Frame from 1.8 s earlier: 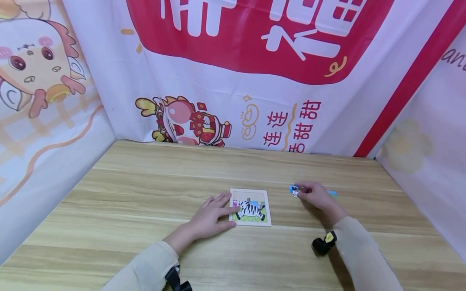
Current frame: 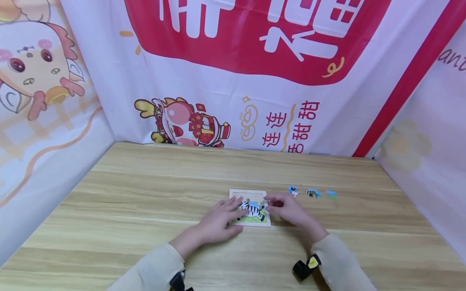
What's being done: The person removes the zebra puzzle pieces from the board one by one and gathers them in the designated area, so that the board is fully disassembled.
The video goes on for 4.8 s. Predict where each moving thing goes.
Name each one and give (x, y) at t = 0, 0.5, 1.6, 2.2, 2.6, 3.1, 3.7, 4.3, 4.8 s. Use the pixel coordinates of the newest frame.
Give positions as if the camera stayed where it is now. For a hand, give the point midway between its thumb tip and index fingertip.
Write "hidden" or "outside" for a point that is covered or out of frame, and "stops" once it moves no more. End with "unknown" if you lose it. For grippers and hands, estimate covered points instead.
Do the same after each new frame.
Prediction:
puzzle piece with zebra rump and tail: (258, 206) (258, 206) (259, 205) (259, 206) (259, 205) (259, 205) (258, 204) (262, 195) (292, 188)
right hand: (261, 203) (258, 207) (258, 207) (258, 206) (258, 205) (257, 206) (257, 204) (262, 194) (291, 185)

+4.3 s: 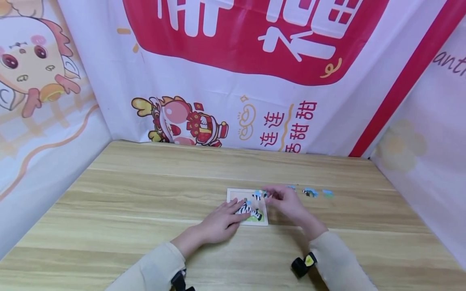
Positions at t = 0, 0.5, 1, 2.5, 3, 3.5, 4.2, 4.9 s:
puzzle piece with zebra rump and tail: (260, 195) (290, 188) (322, 190) (336, 211) stops
right hand: (260, 193) (289, 185) (320, 189) (334, 209) (334, 211) (333, 210) (331, 198) (279, 191)

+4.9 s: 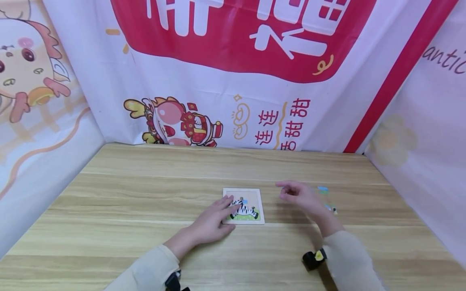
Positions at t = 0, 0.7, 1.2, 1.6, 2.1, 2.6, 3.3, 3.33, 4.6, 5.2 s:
right hand: (274, 189) (246, 199) (241, 205) stops

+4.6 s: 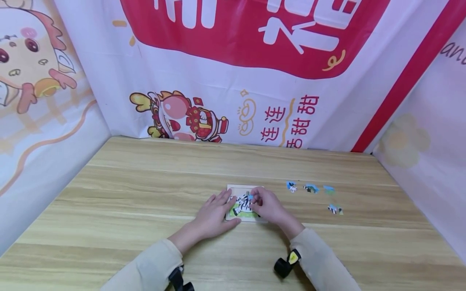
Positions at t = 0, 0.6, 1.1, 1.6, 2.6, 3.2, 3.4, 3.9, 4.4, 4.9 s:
puzzle piece with striped zebra torso: (247, 200) (247, 201) (247, 200) (252, 195) (312, 196) (319, 203) stops
right hand: (246, 201) (245, 201) (245, 200) (251, 194) (311, 195) (317, 202) (317, 203) (315, 204) (315, 202) (312, 192)

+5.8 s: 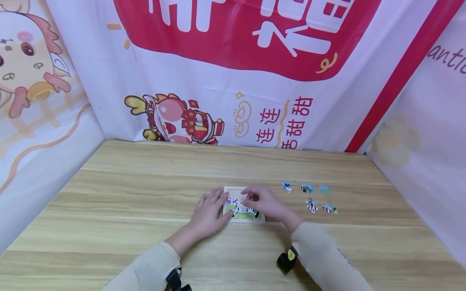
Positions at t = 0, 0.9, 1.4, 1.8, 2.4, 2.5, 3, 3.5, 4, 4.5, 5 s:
puzzle piece with pink zebra muzzle: (233, 202) (233, 201) (234, 200) (233, 201) (235, 197) (236, 196) (257, 191) (284, 193) (294, 201) stops
right hand: (238, 198) (232, 203) (231, 202) (231, 203) (233, 199) (234, 198) (254, 191) (280, 193) (292, 200) stops

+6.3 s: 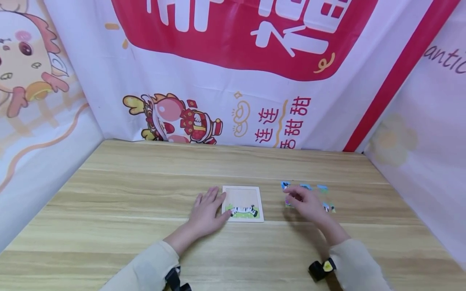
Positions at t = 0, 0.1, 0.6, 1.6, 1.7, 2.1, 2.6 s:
left hand: (225, 202) (226, 202) (239, 217) unknown
right hand: (281, 195) (275, 197) (253, 208) stops

